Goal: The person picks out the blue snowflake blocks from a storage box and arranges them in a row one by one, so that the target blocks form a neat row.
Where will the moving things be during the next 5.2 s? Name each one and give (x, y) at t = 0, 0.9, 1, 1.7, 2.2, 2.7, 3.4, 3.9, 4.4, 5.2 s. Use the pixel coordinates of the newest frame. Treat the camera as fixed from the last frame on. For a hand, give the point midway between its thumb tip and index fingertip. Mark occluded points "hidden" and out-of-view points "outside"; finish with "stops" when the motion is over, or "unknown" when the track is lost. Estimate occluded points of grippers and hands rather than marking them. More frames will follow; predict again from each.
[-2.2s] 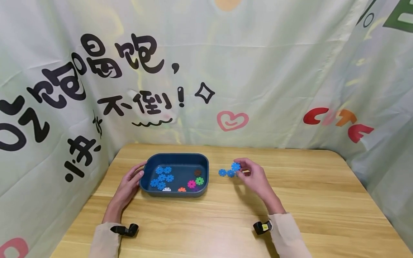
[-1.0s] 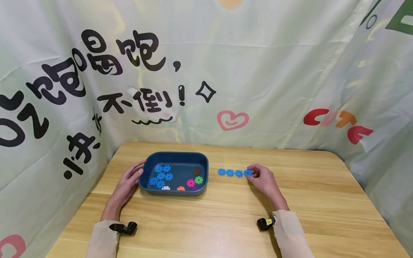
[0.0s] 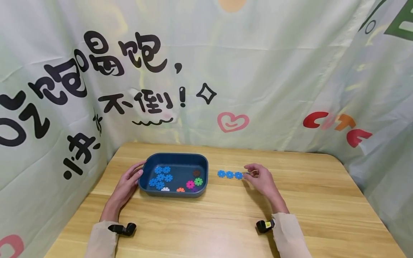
right hand: (248, 172) (216, 176) (212, 175) (185, 173) (177, 172) (172, 175) (171, 179) (173, 180) (171, 178) (174, 170)

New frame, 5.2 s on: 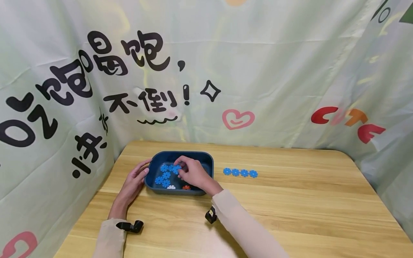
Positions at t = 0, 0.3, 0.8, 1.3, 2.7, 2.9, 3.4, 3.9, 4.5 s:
blue snowflake block: (176, 170) (182, 169) (190, 170) (204, 170) (240, 169) (243, 169) (254, 168) (262, 170) (263, 174)
right hand: (179, 169) (183, 169) (192, 172) (205, 171) (243, 170) (246, 169) (258, 168) (265, 171) (266, 176)

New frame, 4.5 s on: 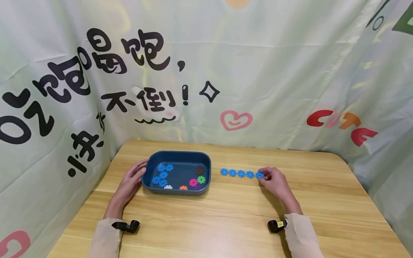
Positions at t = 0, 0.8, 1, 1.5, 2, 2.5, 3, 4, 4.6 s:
right hand: (263, 177) (258, 173) (251, 171) (232, 170) (209, 167) (189, 165) (176, 165) (170, 171) (173, 174)

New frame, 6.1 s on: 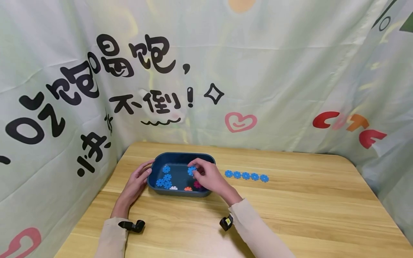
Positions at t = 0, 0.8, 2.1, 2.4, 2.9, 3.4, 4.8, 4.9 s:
blue snowflake block: (192, 171) (210, 172) (246, 168) (253, 167) (266, 167) (275, 173) (273, 179) (273, 179)
right hand: (193, 171) (212, 174) (248, 170) (256, 168) (269, 167) (278, 174) (277, 179) (276, 177)

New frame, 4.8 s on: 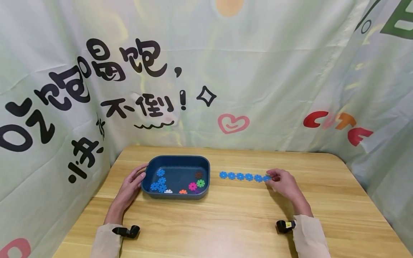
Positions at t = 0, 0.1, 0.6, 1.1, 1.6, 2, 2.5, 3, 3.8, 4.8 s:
right hand: (271, 178) (270, 176) (259, 169) (242, 173) (223, 176) (206, 176) (189, 176) (174, 178) (163, 187) (167, 186)

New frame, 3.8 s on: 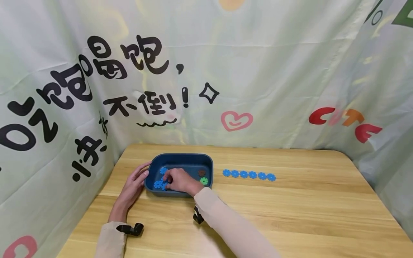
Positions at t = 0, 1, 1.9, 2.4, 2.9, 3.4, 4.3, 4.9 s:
blue snowflake block: (165, 186) (170, 183) (175, 177) (181, 175) (193, 174) (207, 174) (236, 174) (258, 165)
right hand: (167, 186) (171, 184) (175, 176) (182, 175) (194, 176) (208, 176) (238, 175) (261, 166)

